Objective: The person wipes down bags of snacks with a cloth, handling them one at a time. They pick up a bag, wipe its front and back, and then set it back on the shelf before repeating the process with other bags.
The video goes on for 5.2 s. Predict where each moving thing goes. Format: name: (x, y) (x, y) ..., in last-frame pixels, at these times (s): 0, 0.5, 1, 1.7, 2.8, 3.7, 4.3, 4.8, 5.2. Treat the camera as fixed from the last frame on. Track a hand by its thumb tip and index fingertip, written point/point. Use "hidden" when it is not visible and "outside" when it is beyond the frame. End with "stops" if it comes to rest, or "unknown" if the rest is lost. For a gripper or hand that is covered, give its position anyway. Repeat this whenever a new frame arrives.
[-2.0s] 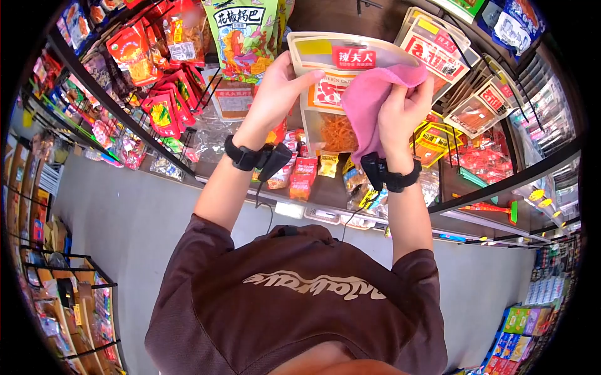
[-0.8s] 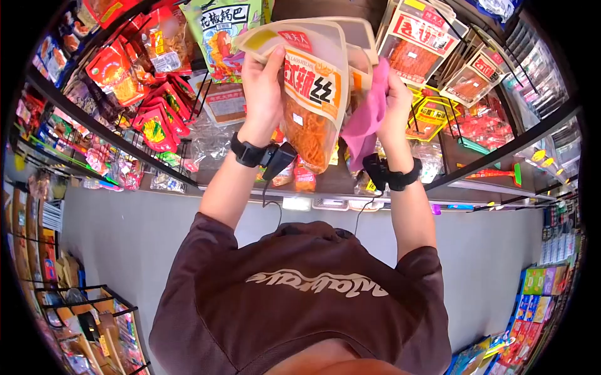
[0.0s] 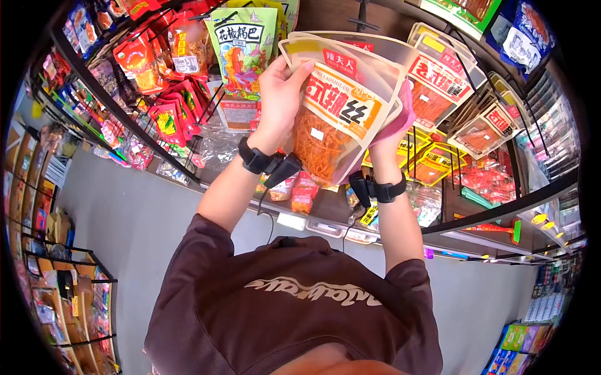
pink cleaning cloth: (402, 114) (403, 116) (404, 121) (395, 119) (365, 153) (380, 118) (393, 113) (400, 98) (405, 88)
bunch of orange-label snack bags: (333, 112) (337, 111) (336, 108) (330, 101) (329, 105) (304, 111) (314, 122) (330, 100) (323, 105)
orange-label snack bag: hidden hidden hidden hidden (393, 80) (363, 79) (353, 67) (348, 39) (354, 33)
left hand: (310, 61)/(310, 52) (312, 57)/(300, 50) (308, 52)/(296, 53) (305, 53)/(296, 54) (305, 58)/(302, 50) (278, 66)/(275, 57) (282, 76)/(271, 73) (298, 59)/(289, 61) unknown
right hand: (382, 93)/(393, 75) (389, 90)/(397, 72) (397, 91)/(398, 74) (388, 89)/(396, 71) (367, 114)/(378, 99) (393, 86)/(395, 79) (385, 89)/(387, 81) (378, 69)/(383, 65) (401, 82)/(407, 74)

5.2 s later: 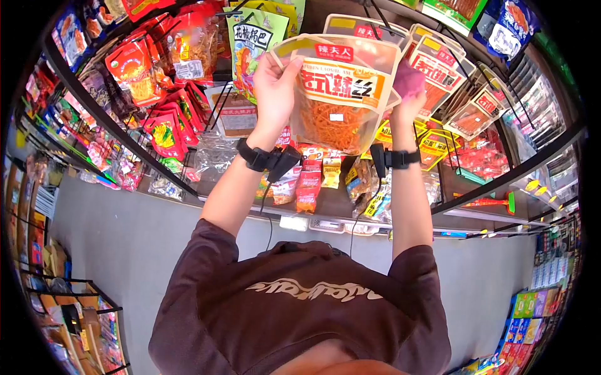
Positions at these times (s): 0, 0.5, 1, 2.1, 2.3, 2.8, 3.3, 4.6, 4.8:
pink cleaning cloth: (408, 82) (388, 155) (384, 154) (393, 122) (397, 125) (407, 126) (418, 127) (413, 166) (415, 162)
bunch of orange-label snack bags: (348, 101) (341, 107) (349, 111) (341, 117) (356, 116) (358, 98) (353, 102) (392, 122) (399, 125)
orange-label snack bag: hidden hidden (397, 114) (383, 75) (380, 66) (367, 45) (372, 55) stops
right hand: (405, 77)/(409, 71) (403, 112)/(387, 103) (383, 133)/(389, 115) (406, 99)/(403, 97) (402, 95)/(401, 97) (397, 68)/(388, 79) (435, 116)/(426, 110) (414, 136)/(411, 127) (419, 135)/(415, 123)

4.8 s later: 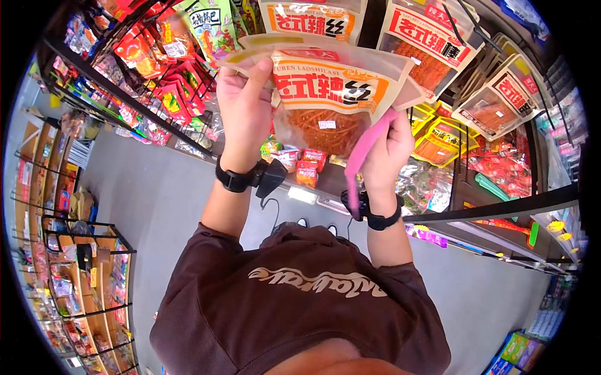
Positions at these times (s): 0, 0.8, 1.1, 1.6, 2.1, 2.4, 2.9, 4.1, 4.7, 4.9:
pink cleaning cloth: (366, 150) (346, 91) (349, 91) (350, 81) (358, 73) (346, 82) (311, 58) (361, 70) (454, 122) (460, 129)
bunch of orange-label snack bags: (327, 98) (292, 91) (294, 81) (315, 54) (316, 50) (322, 49) (313, 38) (324, 28) (318, 26) (318, 26)
orange-label snack bag: (406, 92) (294, 23) (300, 21) outside hidden hidden hidden hidden hidden hidden
left hand: (264, 61)/(257, 51) (243, 53)/(245, 44) (244, 48)/(248, 41) (256, 23)/(260, 18) (256, 13)/(263, 11) (264, 12)/(270, 11) (284, 29)/(262, 19) (276, 12)/(274, 13) (389, 55)/(370, 28) (403, 63)/(395, 45)
right hand: (376, 115)/(373, 97) (355, 39)/(344, 43) (359, 36)/(350, 45) (361, 30)/(360, 35) (377, 37)/(367, 37) (389, 56)/(377, 56) (328, 47)/(326, 23) (403, 48)/(401, 38) (496, 126)/(492, 106) (501, 133)/(493, 110)

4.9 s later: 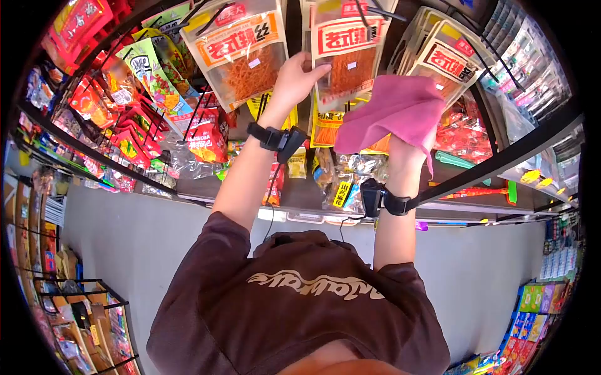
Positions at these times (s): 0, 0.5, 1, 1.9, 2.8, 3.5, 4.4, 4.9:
pink cleaning cloth: (394, 112) (367, 107) (372, 107) (347, 153) (401, 173) (370, 178) (406, 182) (390, 185)
red-label spicy stick bag: (347, 49) (362, 60) (366, 76) (330, 108) (376, 115) (380, 133) (418, 142) (423, 133)
left hand: (327, 65)/(317, 50) (326, 73)/(343, 68) (323, 86)/(353, 74) (285, 170)/(350, 129) (311, 140)/(290, 104) (344, 182)/(354, 122) (390, 216)/(385, 161) (379, 177)/(392, 137)
right hand: (438, 104)/(425, 84) (342, 94)/(342, 64) (357, 98)/(385, 65) (330, 132)/(359, 94) (410, 142)/(444, 126) (356, 182)/(384, 134) (390, 163)/(421, 146) (357, 177)/(389, 142)

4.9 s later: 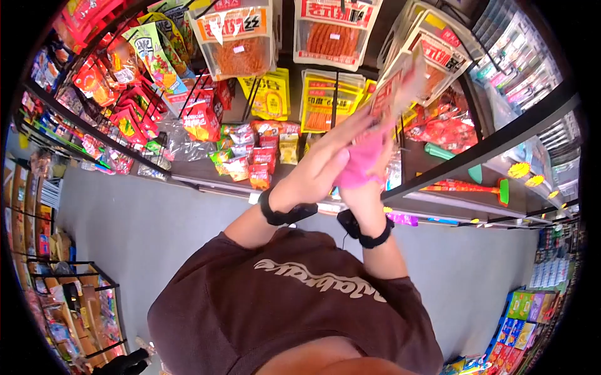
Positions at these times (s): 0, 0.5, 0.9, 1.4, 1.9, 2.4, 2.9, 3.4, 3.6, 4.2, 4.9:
pink cleaning cloth: (364, 157) (376, 158) (361, 143) (353, 149) (407, 144) (431, 136) (433, 127) (435, 139) (440, 146) (419, 150) (400, 179)
red-label spicy stick bag: (390, 103) (375, 115) (339, 109) (357, 106) (388, 100) (412, 93) (411, 88) (417, 97) (423, 105) (437, 100) hidden
red-label spicy stick bag: (333, 23) (333, 23) (333, 23) (333, 23) (333, 23) (333, 23) (337, 29) (336, 43) (329, 53) (353, 110) (373, 126)
left hand: (347, 143)/(362, 109) (338, 169)/(365, 122) (330, 188)/(360, 142) (346, 150)/(340, 98) (344, 107)/(339, 92) (316, 40)/(291, 26) (312, 34)/(310, 34) (308, 43)/(305, 43) (295, 62)/(292, 62) (312, 128)/(314, 113) (355, 160)/(348, 156)
right hand: (332, 149)/(365, 118) (335, 160)/(355, 122) (327, 140)/(346, 105) (353, 139)/(358, 123) (402, 135)/(405, 128) (430, 123)/(433, 116) (429, 115)/(437, 108) (432, 125)/(440, 118) (440, 132)/(444, 128) (406, 138)/(407, 124) (368, 197)/(386, 164)

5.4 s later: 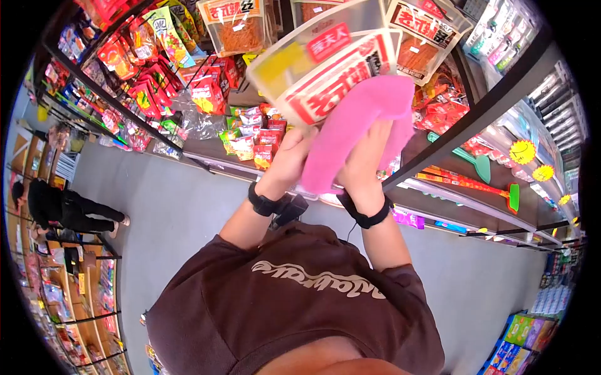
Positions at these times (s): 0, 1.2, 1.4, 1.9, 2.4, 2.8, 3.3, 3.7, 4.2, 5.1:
pink cleaning cloth: (357, 127) (353, 136) (384, 131) (342, 107) (304, 110) (348, 125) (398, 125) (406, 123) (402, 121) (395, 123)
red-label spicy stick bag: hidden (337, 60) (326, 52) (303, 43) hidden hidden hidden hidden hidden hidden
red-label spicy stick bag: (333, 94) (355, 98) (359, 101) (283, 70) (244, 60) (331, 56) (397, 55) (405, 54) (401, 52) (394, 54)
red-label spicy stick bag: (317, 9) (317, 9) (317, 9) (317, 9) (317, 9) (317, 9) (317, 9) (324, 2) (327, 3) (310, 85)
left hand: (314, 127)/(331, 116) (323, 147)/(326, 115) (321, 134)/(323, 110) (284, 114)/(292, 94) (264, 98)/(268, 82) (258, 39)/(270, 28) (310, 6)/outside (309, 9)/(293, 4) (309, 13)/(310, 9) (284, 96)/(292, 85)
right hand: (330, 131)/(350, 99) (330, 135)/(335, 110) (360, 126)/(369, 102) (318, 99)/(334, 76) (303, 93)/(323, 82) (364, 99)/(375, 95) (413, 102)/(426, 95) (421, 100)/(432, 94) (414, 97)/(423, 93) (382, 105)/(398, 97)

